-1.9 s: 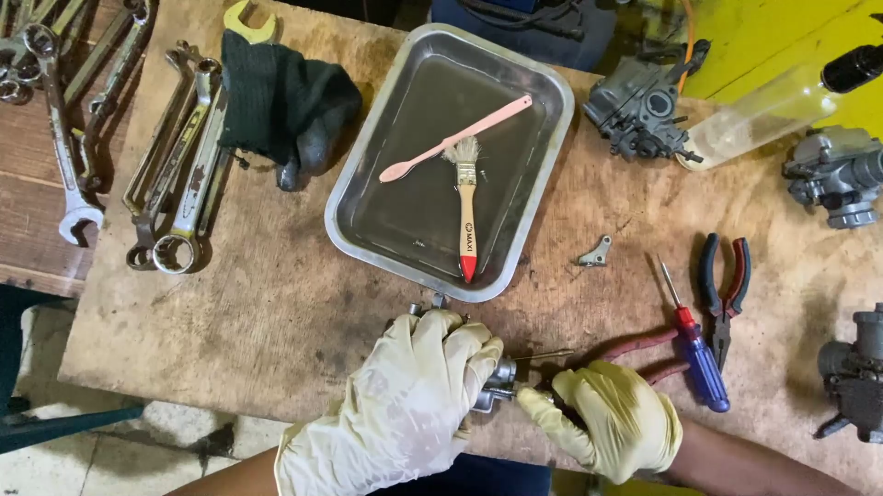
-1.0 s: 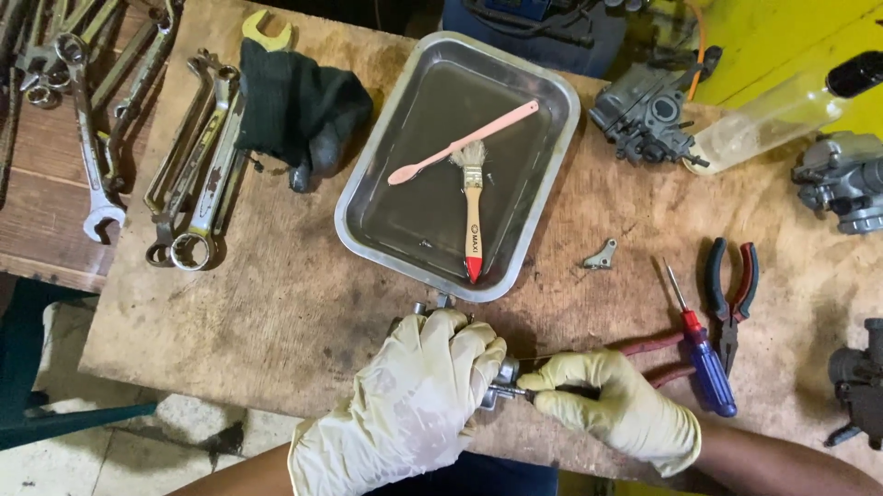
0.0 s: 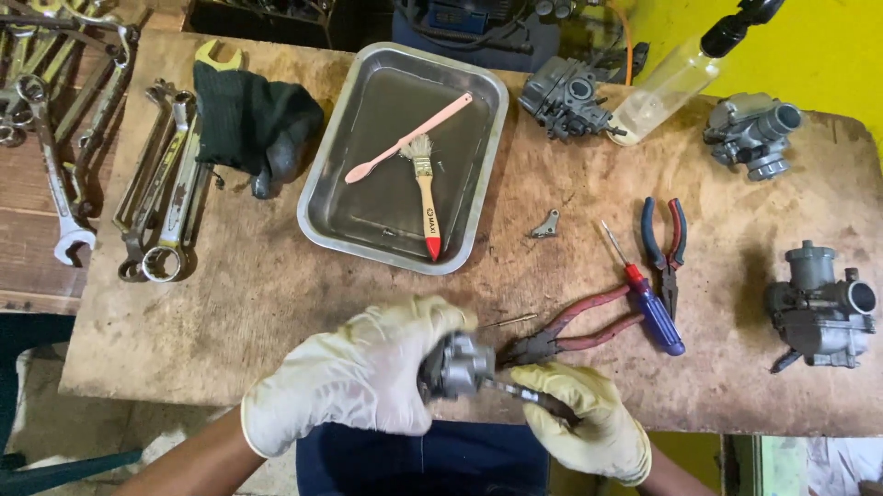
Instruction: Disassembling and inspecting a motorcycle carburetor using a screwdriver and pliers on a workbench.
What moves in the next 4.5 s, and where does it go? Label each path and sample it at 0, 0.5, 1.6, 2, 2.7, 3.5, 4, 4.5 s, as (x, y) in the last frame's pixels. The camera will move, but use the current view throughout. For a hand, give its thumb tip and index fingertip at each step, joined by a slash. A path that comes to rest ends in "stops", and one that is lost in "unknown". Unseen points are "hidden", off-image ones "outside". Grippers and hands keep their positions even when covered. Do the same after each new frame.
grey metal carburetor with round cap: (450, 365) (441, 369) (416, 346) (427, 346) (411, 375) (437, 352) stops
brown-handled screwdriver: (531, 397) (537, 400) (514, 372) (520, 362) (468, 397) (480, 357) (513, 378) (514, 382)
left hand: (456, 411)/(475, 324) (416, 404)/(474, 352) (479, 321)/(459, 255) (489, 273)/(476, 259) (376, 252)/(455, 241) (443, 419)/(458, 291) (455, 410)/(447, 305) (444, 405)/(447, 318)
right hand: (529, 396)/(518, 379) (532, 405)/(521, 378) (510, 379)/(498, 348) (485, 394)/(514, 358) (449, 396)/(482, 386) (444, 382)/(476, 350) (514, 381)/(516, 367) (512, 378)/(513, 370)

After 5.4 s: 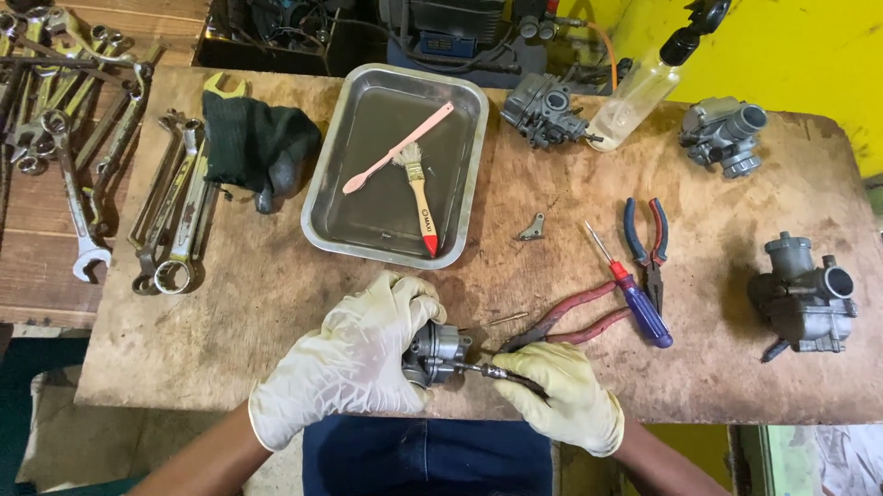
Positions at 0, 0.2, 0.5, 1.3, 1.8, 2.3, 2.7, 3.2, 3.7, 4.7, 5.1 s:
grey metal carburetor with round cap: (430, 351) (431, 353) (431, 351) (434, 354) (435, 356) (436, 356) (432, 352) (508, 335) (534, 283) (533, 293) (533, 301)
brown-handled screwdriver: (502, 375) (503, 369) (496, 371) (500, 374) (497, 375) (493, 374) (499, 372) (572, 375) (601, 328) (593, 338) (585, 341)
left hand: (454, 398)/(438, 325) (447, 399)/(436, 323) (455, 398)/(437, 326) (459, 397)/(445, 328) (453, 397)/(441, 327) (433, 401)/(439, 323) (438, 392)/(435, 324) (491, 369)/(524, 306) (518, 316)/(550, 260) (515, 326)/(545, 268) (522, 333)/(547, 278)
right hand: (495, 384)/(497, 361) (499, 372)/(498, 377) (490, 378)/(490, 358) (498, 380)/(483, 359) (508, 377)/(498, 363) (501, 378)/(488, 364) (499, 381)/(481, 356) (584, 395)/(562, 363) (598, 335)/(585, 306) (579, 344)/(578, 320) (579, 352)/(568, 328)

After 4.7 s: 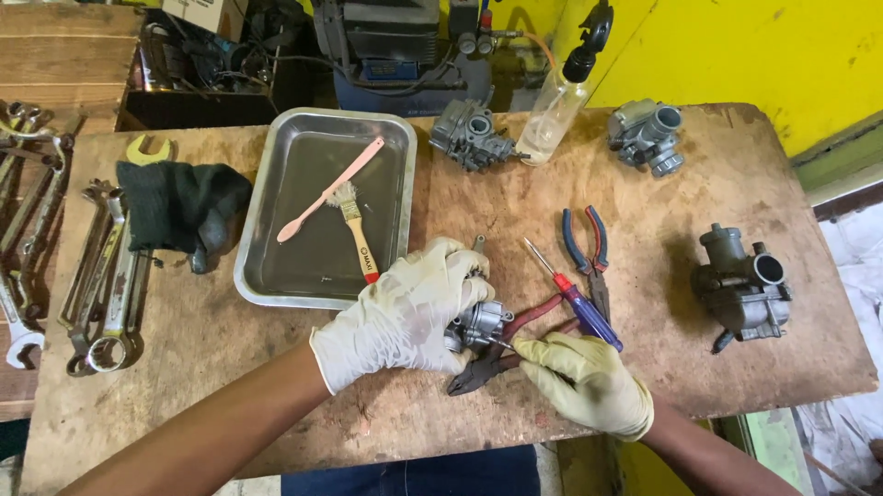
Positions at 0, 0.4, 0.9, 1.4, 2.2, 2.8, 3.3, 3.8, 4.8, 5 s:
grey metal carburetor with round cap: (473, 321) (475, 329) (480, 332) (473, 330) (473, 321) (453, 329) (461, 314) (462, 313) (462, 321) (462, 322)
brown-handled screwdriver: (535, 360) (535, 361) (541, 371) (536, 369) (560, 362) (525, 337) (538, 370) (532, 365) stops
left hand: (460, 357)/(482, 295) (468, 363)/(485, 304) (461, 366)/(483, 312) (462, 364)/(486, 302) (464, 359)/(479, 296) (492, 348)/(493, 302) (483, 324)/(492, 291) (486, 321)/(489, 295) (477, 329)/(491, 300) (478, 332)/(490, 301)
right hand: (524, 367)/(519, 343) (528, 373)/(518, 349) (532, 380)/(527, 367) (529, 374)/(529, 359) (534, 376)/(542, 344) (501, 347)/(511, 313) (538, 360)/(529, 347) (530, 351)/(527, 354) (518, 373)/(514, 356) (512, 375)/(506, 354)

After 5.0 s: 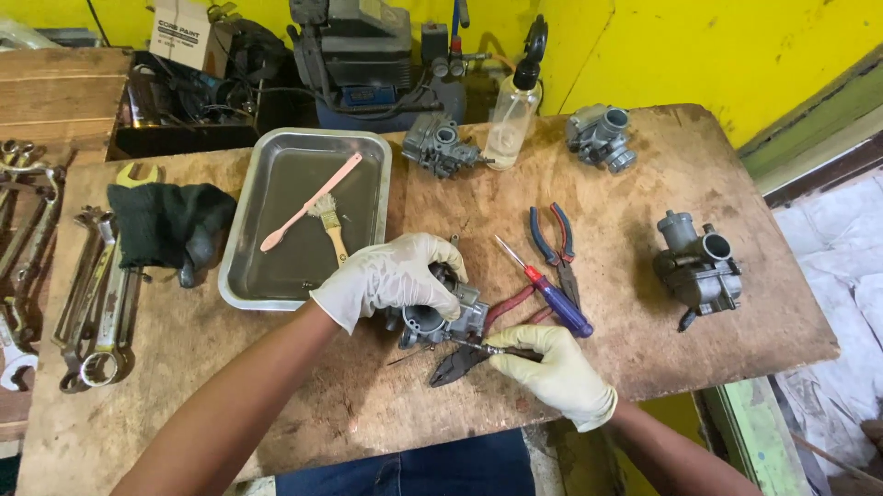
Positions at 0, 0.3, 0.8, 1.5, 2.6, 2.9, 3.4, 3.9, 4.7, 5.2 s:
grey metal carburetor with round cap: (435, 310) (436, 314) (442, 336) (418, 357) (395, 405) (387, 388) (375, 403) (382, 384) (331, 404) (321, 406)
brown-handled screwdriver: (499, 350) (497, 349) (512, 359) (557, 354) (481, 297) (483, 307) stops
left hand: (449, 316)/(460, 290) (448, 319)/(461, 291) (455, 341)/(462, 303) (392, 334)/(438, 304) (361, 365)/(420, 347) (346, 343)/(422, 328) (324, 363)/(406, 345) (253, 428)/(370, 358) (300, 492)/(265, 374) (304, 458)/(277, 370)
right hand: (490, 363)/(483, 343) (493, 357)/(483, 347) (515, 372)/(497, 352) (564, 355)/(580, 320) (466, 297)/(468, 264) (456, 316)/(454, 276) (361, 445)/(383, 391) (401, 449)/(419, 332) (349, 438)/(348, 353) (344, 416)/(347, 351)

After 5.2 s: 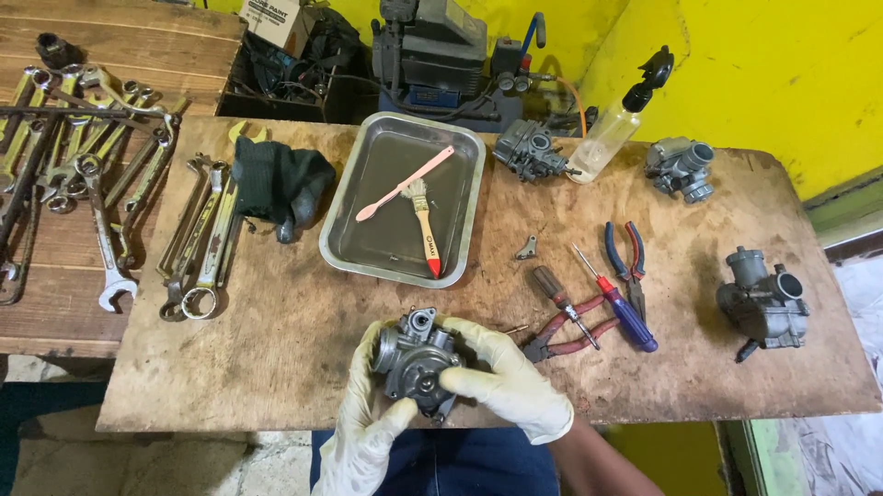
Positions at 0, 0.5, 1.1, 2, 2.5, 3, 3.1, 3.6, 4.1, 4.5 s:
grey metal carburetor with round cap: (418, 365) (395, 355) (367, 363) (372, 369) (368, 370) (365, 370) (365, 368) (361, 357) (379, 350) (389, 339)
small metal bracket: (527, 249) (527, 249) (530, 248) (515, 286) (451, 363) (451, 368) (447, 361) (419, 377) (427, 333) (433, 309)
left hand: (411, 405)/(380, 326) (364, 375)/(368, 318) (321, 370)/(337, 358) (327, 374)/(337, 366) (335, 391)/(338, 368) (317, 374)/(327, 361) (318, 377)/(325, 363) (312, 363)/(332, 360) (334, 414)/(350, 402) (334, 479)/(346, 457)
right hand: (440, 377)/(435, 322) (453, 367)/(423, 316) (530, 277)/(516, 256) (495, 296)/(500, 291) (443, 375)/(438, 355) (432, 380)/(432, 361) (432, 374)/(430, 352) (409, 392)/(417, 374) (426, 352)/(430, 334) (438, 329)/(438, 309)

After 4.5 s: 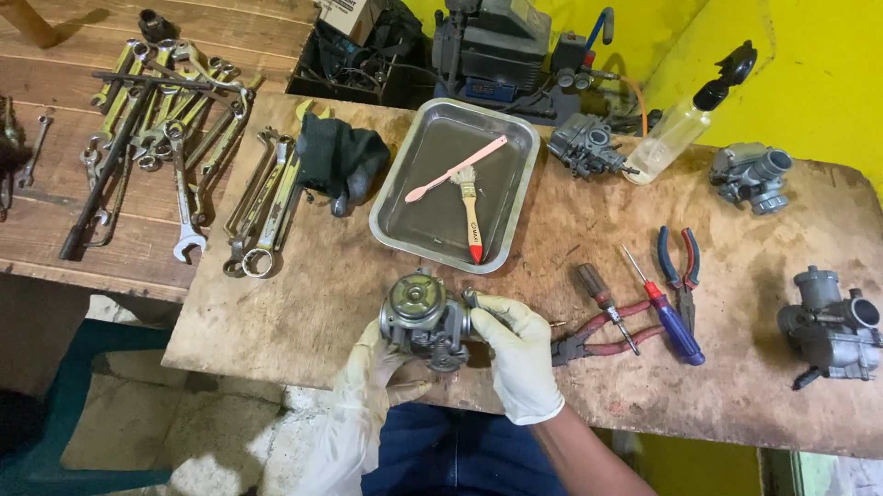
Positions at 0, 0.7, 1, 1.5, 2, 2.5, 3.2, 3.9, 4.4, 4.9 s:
small metal bracket: (470, 298) (471, 294) (470, 297) (466, 294) (469, 288) (509, 298) (427, 310) (426, 303) stops
left hand: (361, 447)/(373, 429) (378, 479)/(387, 437) (384, 382)/(392, 344) (400, 371)/(395, 339) (402, 356)/(398, 331) (406, 353)/(398, 331) (404, 350)/(402, 328) stops
right hand: (475, 315)/(477, 296) (479, 307)/(479, 298) (478, 307)/(478, 299) (473, 309)/(471, 291) (474, 305)/(470, 287) (497, 308)/(518, 287) (427, 317)/(433, 315) (440, 324)/(420, 311) (436, 318)/(419, 314) (435, 319)/(419, 313)

